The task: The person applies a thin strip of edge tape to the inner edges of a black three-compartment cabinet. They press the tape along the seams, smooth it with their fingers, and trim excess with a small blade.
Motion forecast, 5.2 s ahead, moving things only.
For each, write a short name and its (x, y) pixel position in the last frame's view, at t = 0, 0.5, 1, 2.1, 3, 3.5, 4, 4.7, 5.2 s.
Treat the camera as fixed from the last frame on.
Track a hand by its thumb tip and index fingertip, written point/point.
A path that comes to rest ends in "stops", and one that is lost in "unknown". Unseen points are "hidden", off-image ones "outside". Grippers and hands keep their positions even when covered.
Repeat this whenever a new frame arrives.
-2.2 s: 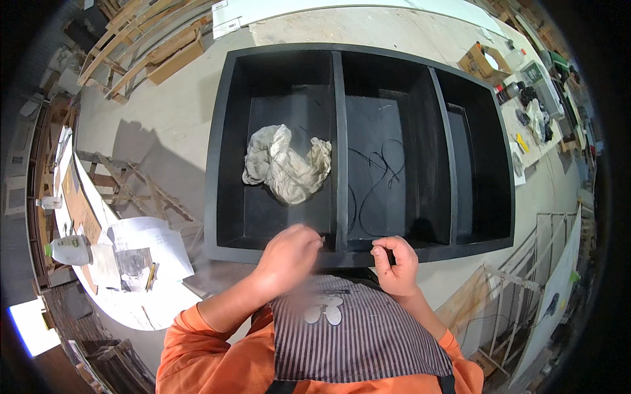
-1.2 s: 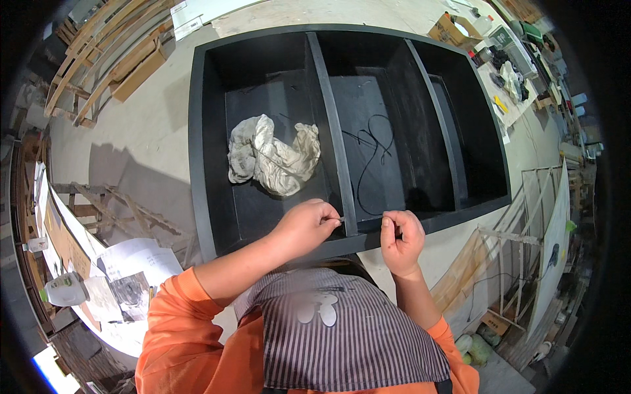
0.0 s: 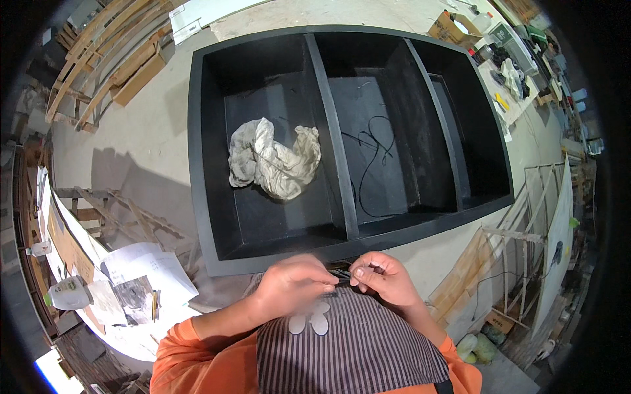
small metal blade: (342, 280) (348, 278) (347, 271) (339, 225) (339, 224) (340, 224) (340, 225) (342, 233) (343, 235)
left hand: (328, 290)/(333, 280) (323, 295)/(336, 290) (338, 274)/(333, 270) (334, 233)/(328, 226) (335, 233)/(329, 227) (334, 236)/(332, 231) (334, 236)/(332, 231) (336, 243)/(331, 239) (338, 245)/(331, 242)
right hand: (355, 268)/(350, 271) (357, 276)/(354, 275) (355, 269)/(355, 271) (400, 216)/(404, 218) stops

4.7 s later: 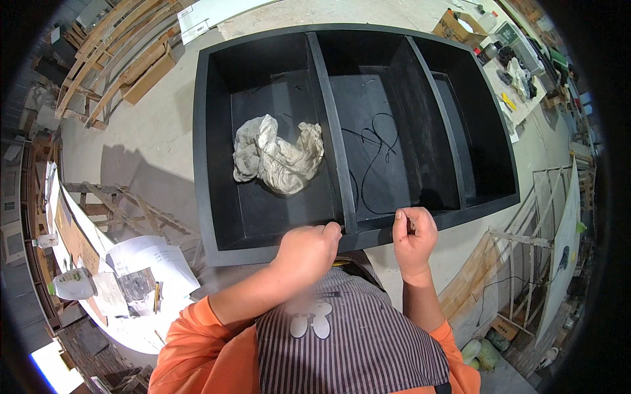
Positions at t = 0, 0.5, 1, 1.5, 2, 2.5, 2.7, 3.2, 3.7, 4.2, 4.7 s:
small metal blade: (342, 228) (343, 230) (343, 231) (344, 232) (306, 183) (280, 208) (281, 207) (354, 256) (394, 224) (442, 200) (440, 204)
left hand: (336, 238)/(331, 234) (337, 240)/(331, 237) (337, 239)/(331, 234) (338, 233)/(334, 231) (299, 189)/(297, 192) (272, 212)/(275, 211) (274, 213)/(276, 212) (345, 261)/(348, 254) (335, 235)/(344, 222) (340, 200)/(324, 163) (323, 115)/(297, 98)
right hand: (398, 212)/(403, 215) (398, 212)/(403, 215) (398, 212)/(403, 216) (398, 214)/(403, 217) (392, 223)/(393, 218) (349, 261)/(340, 239) (334, 288)/(320, 274) (349, 265)/(336, 253) (395, 231)/(394, 227) (439, 209)/(443, 204) (436, 212)/(444, 207)

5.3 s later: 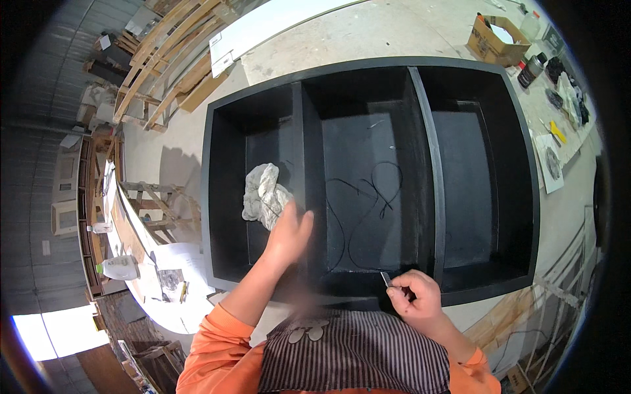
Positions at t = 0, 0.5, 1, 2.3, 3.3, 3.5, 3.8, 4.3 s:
small metal blade: (386, 280) (315, 202) (309, 203) (312, 204) (333, 158) (338, 150) stops
left hand: (309, 213)/(295, 198) (290, 194)/(289, 192) (300, 200)/(297, 199) (304, 200)/(299, 202) (316, 211)/(301, 186) (314, 193)/(295, 173) (310, 152)/(296, 138) (300, 100)/(300, 107)
right hand: (389, 290)/(393, 285) (328, 205)/(328, 205) (319, 202)/(319, 203) (320, 205)/(320, 208) (338, 165)/(337, 169) (343, 157)/(341, 162) stops

